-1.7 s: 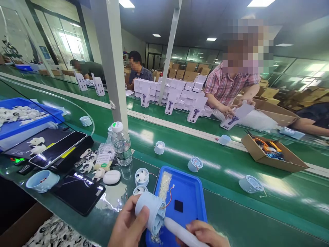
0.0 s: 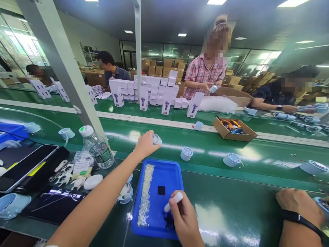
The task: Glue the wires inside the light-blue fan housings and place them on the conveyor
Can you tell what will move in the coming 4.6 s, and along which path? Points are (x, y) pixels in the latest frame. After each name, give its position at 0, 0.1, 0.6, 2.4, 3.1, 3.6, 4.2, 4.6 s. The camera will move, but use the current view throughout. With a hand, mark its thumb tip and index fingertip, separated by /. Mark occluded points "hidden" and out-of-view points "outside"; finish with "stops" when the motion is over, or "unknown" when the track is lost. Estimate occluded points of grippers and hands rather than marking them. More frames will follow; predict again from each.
white pen-shaped tool: (173, 202) (175, 203) (164, 200) hidden hidden (161, 199) (172, 198) (164, 190)
light-blue fan housing: (156, 140) (154, 139) (105, 180) (126, 186) (141, 169) (147, 160) (148, 147) (148, 147)
light-blue fan housing: hidden hidden hidden (118, 141) (118, 141) (118, 141) (131, 139) (128, 152)
left hand: (160, 142)/(156, 136) (159, 142)/(153, 135) (113, 176)/(101, 170) (130, 183)/(132, 176) unknown
right hand: (171, 198)/(170, 203) (172, 198)/(170, 201) (163, 199)/(161, 197) unknown

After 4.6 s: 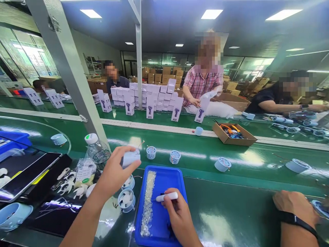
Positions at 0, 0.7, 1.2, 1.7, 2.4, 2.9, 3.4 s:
white pen-shaped tool: (167, 197) (176, 205) (180, 212) (178, 214) (171, 193) (178, 198) (187, 205)
light-blue fan housing: (131, 158) (120, 187) (122, 191) (124, 192) (127, 194) (144, 203) (133, 198)
left hand: (138, 158)/(136, 152) (130, 183)/(124, 176) (132, 188)/(126, 179) (134, 188)/(128, 180) (123, 184)/(118, 187) (140, 194)/(142, 194) (129, 189)/(129, 183)
right hand: (167, 196)/(164, 195) (172, 200)/(173, 209) (177, 206)/(177, 214) (175, 210)/(175, 217) (169, 193)/(168, 193) unknown

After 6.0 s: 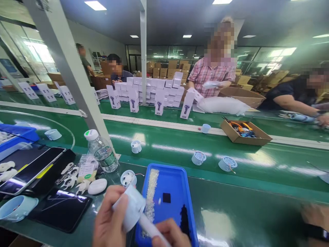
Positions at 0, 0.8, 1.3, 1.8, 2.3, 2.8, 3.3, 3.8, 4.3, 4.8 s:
white pen-shaped tool: hidden hidden (178, 191) (186, 212) (169, 216) (169, 223) (181, 221) (180, 219) (175, 219) (187, 203)
light-blue fan housing: (130, 207) (162, 162) (170, 151) (173, 160) stops
light-blue fan housing: (136, 146) (136, 146) (136, 146) (145, 147) (121, 188) (111, 199) (117, 203) (120, 201) (120, 203) (122, 208)

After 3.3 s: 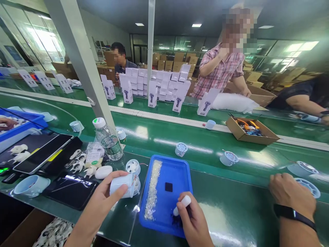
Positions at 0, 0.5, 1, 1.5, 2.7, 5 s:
white pen-shaped tool: (182, 205) (181, 203) (177, 204) (188, 191) (177, 186) hidden
light-blue fan housing: (123, 186) (125, 183) (125, 186) (127, 190) (134, 184) (163, 177)
left hand: (127, 180)/(126, 173) (126, 176)/(126, 171) (124, 176)/(127, 174) (126, 180)/(120, 179) (130, 174)/(134, 169) (165, 166)/(157, 164)
right hand: (180, 200)/(178, 205) (178, 201)/(177, 203) (174, 202)/(172, 203) (191, 185)/(184, 186) (173, 188)/(171, 191) (190, 182)/(185, 180)

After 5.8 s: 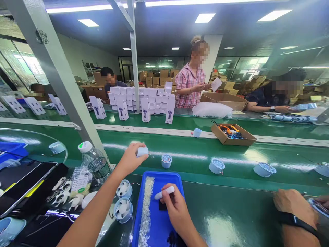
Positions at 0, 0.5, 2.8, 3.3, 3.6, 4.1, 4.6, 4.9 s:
white pen-shaped tool: (164, 193) (163, 196) hidden hidden hidden (166, 194) (162, 201) (165, 204)
light-blue fan housing: (142, 152) (109, 190) (125, 206) (144, 175) (150, 166) (156, 157) (156, 161) (156, 161)
left hand: (147, 154)/(145, 148) (118, 188)/(112, 181) (136, 196)/(138, 201) unknown
right hand: (164, 190)/(162, 191) (159, 196)/(159, 201) unknown

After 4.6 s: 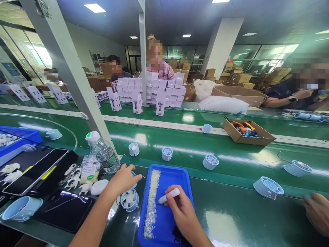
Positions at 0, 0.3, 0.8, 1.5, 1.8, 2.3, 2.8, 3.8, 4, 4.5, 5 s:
white pen-shaped tool: (169, 196) (171, 200) (185, 213) (184, 202) (188, 206) (187, 209) (182, 205) (179, 189) (182, 192) (181, 182) (185, 196)
light-blue fan housing: (132, 180) (130, 176) (130, 177) (130, 183) (127, 186) (128, 185) (128, 187) (125, 192) (124, 195) (127, 196) (132, 195)
left hand: (140, 176)/(135, 172) (136, 176)/(134, 169) (132, 174)/(127, 167) (127, 177)/(127, 174) (124, 178)/(124, 177) (127, 178)/(126, 176) (127, 179)/(124, 178) (122, 184)/(122, 183) (122, 186)/(121, 183) (125, 187)/(125, 186) (132, 184)/(130, 182)
right hand: (168, 194)/(166, 196) (170, 196)/(169, 201) (181, 208)/(181, 215) (182, 200)/(180, 201) (186, 200)/(185, 202) (186, 204)/(184, 208) (181, 204)/(178, 207) (176, 182)/(179, 189) (179, 187)/(181, 195) (176, 175)/(182, 183) (183, 189)/(183, 196)

